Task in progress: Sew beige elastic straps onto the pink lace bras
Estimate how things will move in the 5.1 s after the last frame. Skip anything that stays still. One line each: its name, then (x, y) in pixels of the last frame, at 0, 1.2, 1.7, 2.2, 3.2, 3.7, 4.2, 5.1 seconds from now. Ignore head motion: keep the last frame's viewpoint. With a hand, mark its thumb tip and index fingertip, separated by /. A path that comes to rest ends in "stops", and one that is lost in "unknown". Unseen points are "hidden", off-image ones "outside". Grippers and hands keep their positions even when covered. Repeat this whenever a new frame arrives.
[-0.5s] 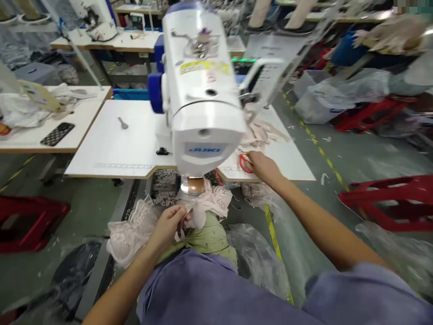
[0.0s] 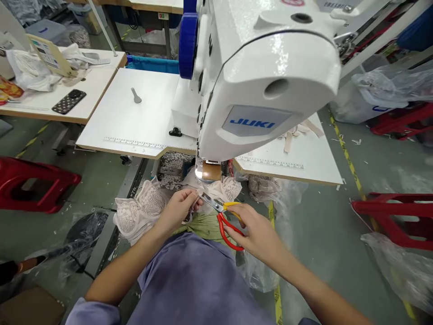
red and yellow scissors: (224, 217) (216, 218) (209, 213) (254, 169) (283, 137) stops
pink lace bra: (216, 193) (210, 191) (210, 191) (209, 190) (216, 197) (203, 178) (200, 174) (198, 172)
left hand: (200, 192)/(200, 203) (193, 191)/(191, 202) (190, 191)/(191, 202) (192, 187)/(193, 198) unknown
right hand: (229, 225)/(226, 212) (222, 229)/(218, 212) (215, 218)/(211, 207) (254, 177)/(254, 168) (230, 189)/(218, 191) (222, 156)/(220, 154) (217, 147)/(214, 146) (227, 146)/(224, 142)

